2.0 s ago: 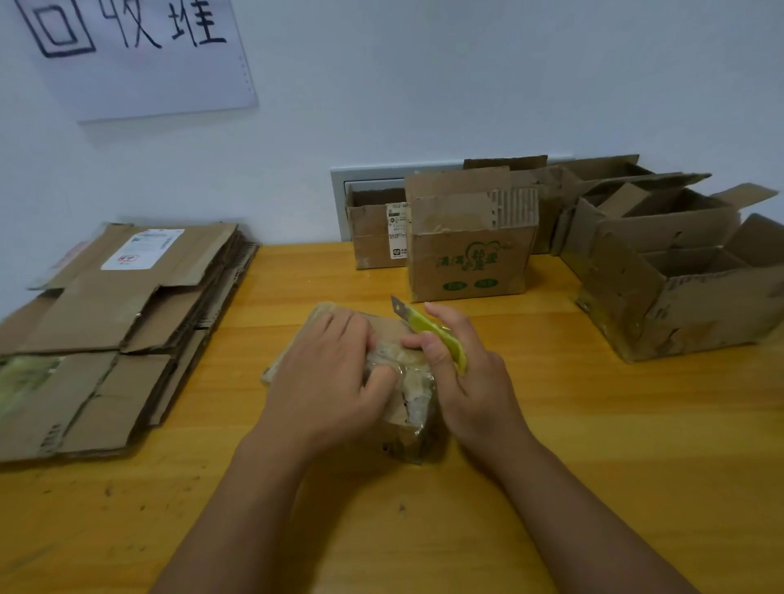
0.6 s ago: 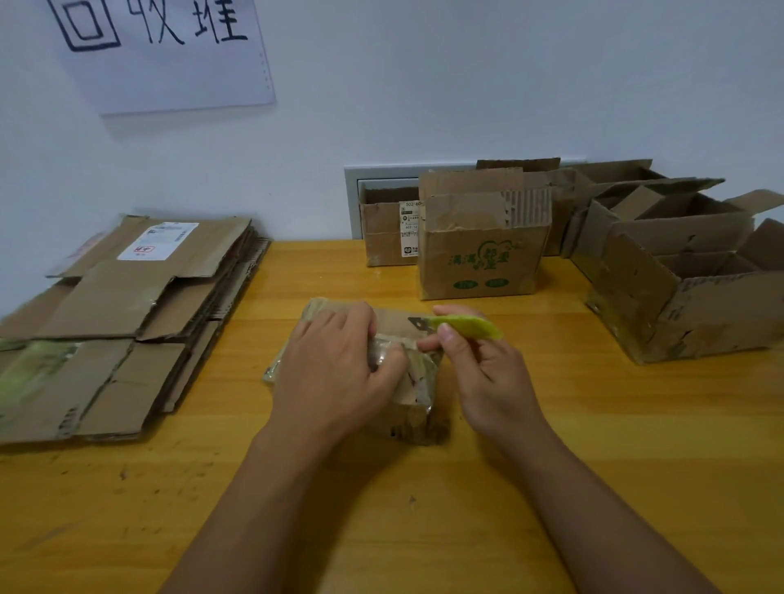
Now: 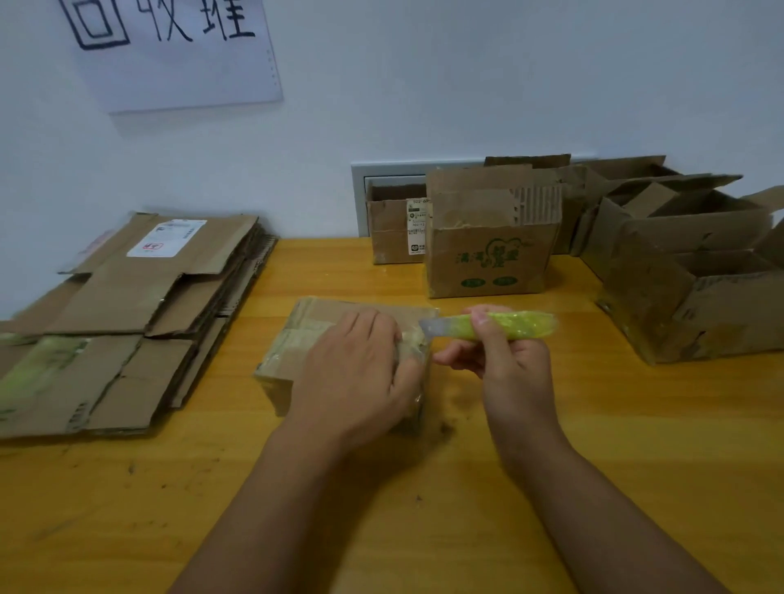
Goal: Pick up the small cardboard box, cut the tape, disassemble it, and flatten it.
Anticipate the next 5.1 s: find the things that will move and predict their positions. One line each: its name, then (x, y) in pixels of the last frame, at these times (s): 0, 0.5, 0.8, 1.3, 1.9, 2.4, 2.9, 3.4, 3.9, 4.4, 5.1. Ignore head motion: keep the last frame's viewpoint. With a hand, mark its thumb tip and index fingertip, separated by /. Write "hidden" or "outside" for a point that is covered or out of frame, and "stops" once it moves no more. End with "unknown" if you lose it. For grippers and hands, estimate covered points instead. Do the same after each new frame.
yellow utility knife: (488, 326) (472, 344) (482, 347) (482, 351) (477, 356) (467, 339) (467, 338) (499, 327) (480, 329) (476, 330) (497, 319)
left hand: (411, 351)/(397, 346) (399, 340)/(397, 334) (403, 340)/(406, 329) (402, 335)/(405, 331) (396, 316)/(395, 335) (385, 331)/(398, 304) (395, 342)/(410, 289) (393, 328)/(397, 292) (391, 331)/(396, 296) (390, 337)/(400, 298) (393, 340)/(402, 305)
right hand: (477, 314)/(450, 329) (452, 333)/(449, 332) (455, 337)/(454, 343) (462, 343)/(455, 350) (457, 346)/(447, 356) (448, 328)/(441, 295) (449, 329)/(438, 299) (475, 328)/(476, 315) (466, 326)/(447, 327) (458, 326)/(445, 334) (485, 314)/(473, 308)

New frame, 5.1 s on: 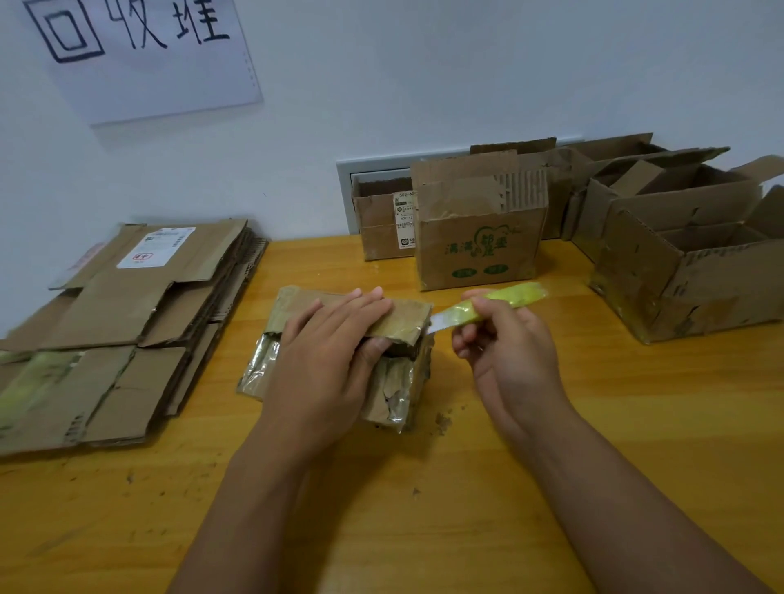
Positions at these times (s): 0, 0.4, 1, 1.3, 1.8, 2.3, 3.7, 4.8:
small taped cardboard box with shipping label: (339, 355) (344, 359) (362, 366) (375, 346) (347, 350) (338, 355) (340, 347) (335, 372)
yellow utility knife: (485, 306) (484, 301) (475, 313) (491, 314) (471, 319) (460, 322) (449, 317) (469, 321)
left hand: (380, 333)/(389, 298) (384, 344)/(383, 301) (416, 349)/(363, 284) (370, 351)/(410, 285) (420, 394)/(394, 322) (417, 389)/(388, 318) (384, 376)/(385, 357) (379, 328)/(384, 282)
right hand: (473, 302)/(461, 297) (467, 290)/(450, 269) (456, 305)/(444, 287) (460, 304)/(463, 282) (435, 312)/(438, 296) (458, 314)/(435, 313) (450, 311)/(434, 278) (466, 314)/(455, 313)

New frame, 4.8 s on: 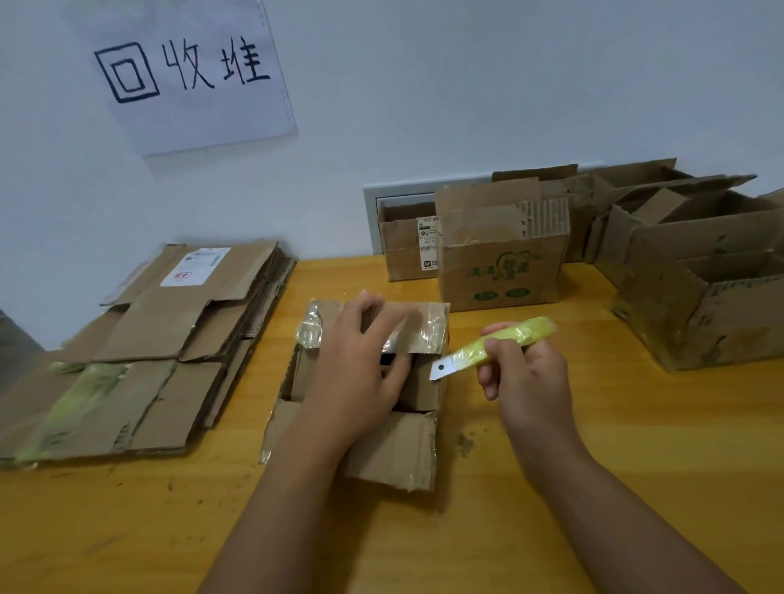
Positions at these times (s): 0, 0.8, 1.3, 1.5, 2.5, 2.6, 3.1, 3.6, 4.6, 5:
small taped cardboard box with shipping label: (363, 392) (362, 395) (363, 394) (366, 399) (375, 407) (374, 406) (382, 390) (418, 367) (339, 452) (311, 474)
yellow utility knife: (492, 347) (492, 345) (531, 310) (504, 331) (470, 345) (480, 349) (469, 387) hidden hidden hidden
left hand: (405, 351)/(410, 308) (398, 348)/(400, 313) (396, 342)/(398, 314) (395, 340)/(399, 311) (360, 326)/(366, 316) (358, 325)/(362, 312) (353, 351)/(346, 292) (372, 356)/(339, 277) (218, 488)/(246, 404) (145, 423)/(216, 410)
right hand: (489, 339)/(478, 339) (480, 337)/(474, 339) (524, 307)/(514, 295) (488, 327)/(481, 291) (461, 348)/(440, 324) (480, 344)/(457, 333) (460, 350)/(467, 322) (419, 379)/(503, 293) (413, 388)/(398, 359) (440, 458)/(373, 440)

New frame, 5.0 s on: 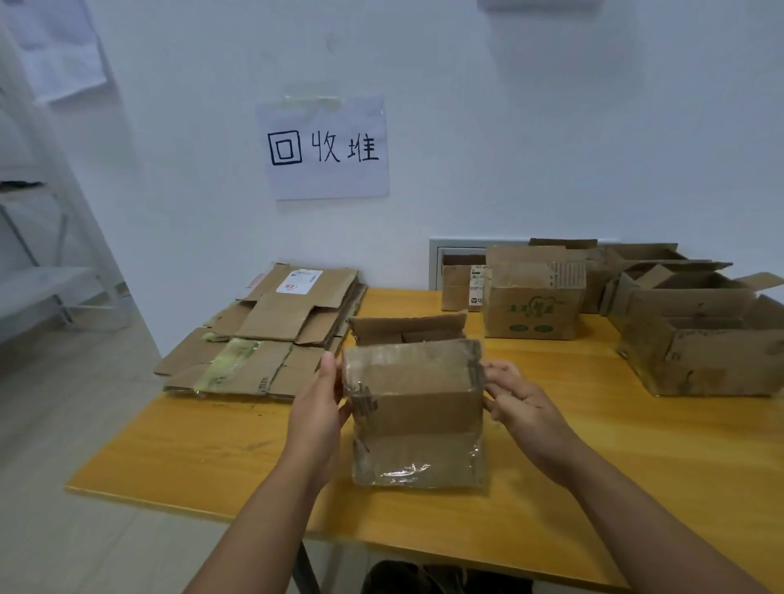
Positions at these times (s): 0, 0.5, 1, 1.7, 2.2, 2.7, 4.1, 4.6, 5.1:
small taped cardboard box with shipping label: (414, 402) (427, 409) (432, 390) (425, 385) (417, 474) (414, 454) (423, 443) (418, 447) (414, 440)
left hand: (330, 357)/(358, 361) (406, 441)/(376, 357) (431, 398)/(375, 340) (349, 434)/(371, 367) (349, 422)/(337, 397) (349, 409)/(347, 389) (427, 423)/(423, 390) (431, 437)/(407, 396) (426, 450)/(409, 405)
right hand: (489, 406)/(453, 385) (454, 425)/(463, 374) (426, 386)/(488, 341) (508, 344)/(482, 366) (491, 486)/(484, 418) (475, 441)/(479, 420) (443, 428)/(442, 427) (415, 392)/(413, 370) (427, 426)/(426, 400)

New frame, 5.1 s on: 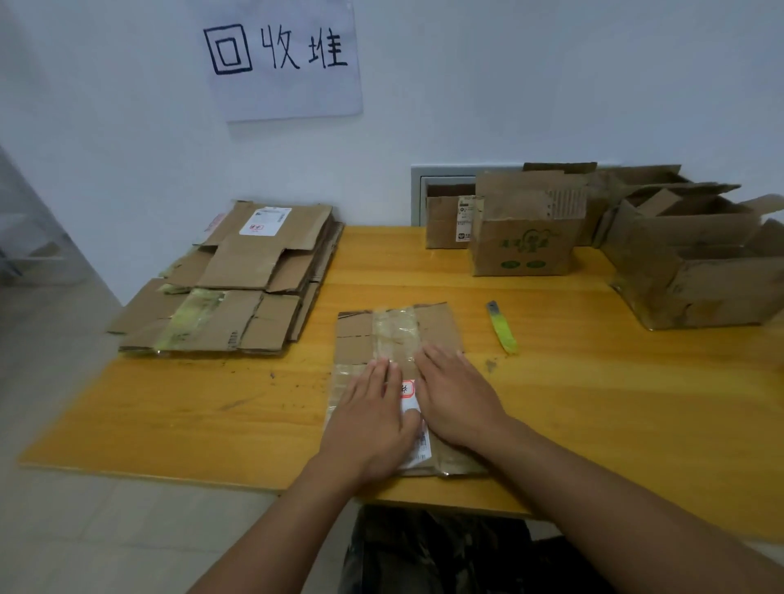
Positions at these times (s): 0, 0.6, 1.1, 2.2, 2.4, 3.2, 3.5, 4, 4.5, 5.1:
small taped cardboard box with shipping label: (402, 389) (402, 389) (418, 390) (395, 379) (396, 379) (386, 328) (319, 290) (258, 283) (248, 243) (254, 252)
left hand: (415, 400)/(396, 354) (412, 415)/(395, 367) (389, 419)/(407, 380) (406, 391)/(369, 346) (406, 390)/(368, 346) (279, 327)/(306, 338) (247, 325)/(266, 323) (220, 335)/(213, 296) (214, 269)/(204, 246) (260, 272)/(258, 256)
right hand: (415, 374)/(414, 346) (419, 399)/(421, 356) (412, 401)/(427, 398) (458, 355)/(468, 331) (462, 357)/(481, 333) (464, 283)/(459, 274) (371, 316)/(406, 281) (300, 311)/(323, 260) (270, 259)/(285, 240) (276, 279)/(289, 262)

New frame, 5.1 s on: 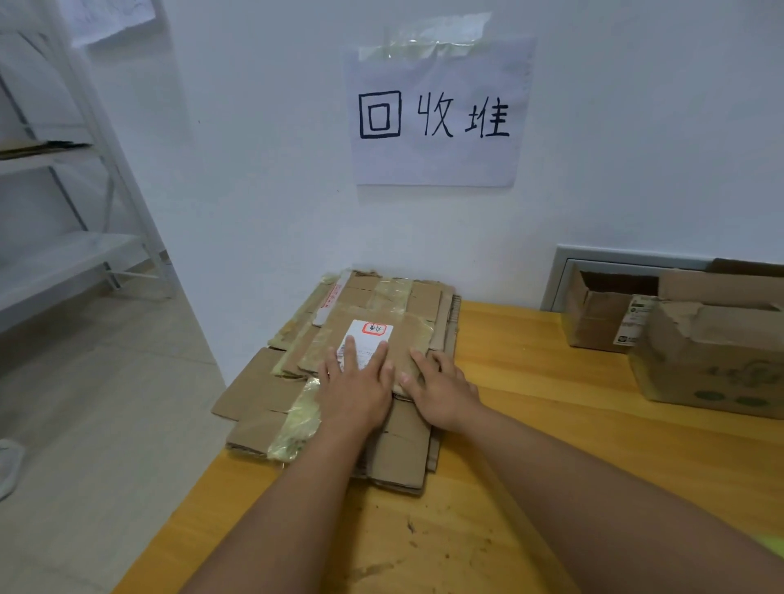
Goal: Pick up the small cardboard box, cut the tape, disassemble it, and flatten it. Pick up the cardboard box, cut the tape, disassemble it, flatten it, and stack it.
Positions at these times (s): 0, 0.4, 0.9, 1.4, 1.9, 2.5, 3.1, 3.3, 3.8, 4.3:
yellow utility knife: (772, 543) (772, 543) (772, 543) (739, 534) (746, 536) (748, 532) (752, 505) (781, 502) outside outside
cardboard box with green print: (717, 347) (717, 347) (717, 347) (717, 347) (704, 348) (721, 371) (611, 371) (608, 401) (737, 494) (710, 477)
left hand: (385, 362)/(381, 339) (398, 367)/(381, 345) (498, 398)/(470, 365) (679, 495)/(646, 449) (730, 360)/(670, 306) (716, 339)/(708, 341) (574, 388)/(576, 398) (571, 435)/(584, 446) outside/(730, 439) outside/(721, 451)
right hand: (402, 373)/(413, 348) (479, 436)/(478, 396) (630, 485)/(615, 442) (779, 550)/(747, 495) outside/(749, 501) outside/(767, 521) outside outside outside outside

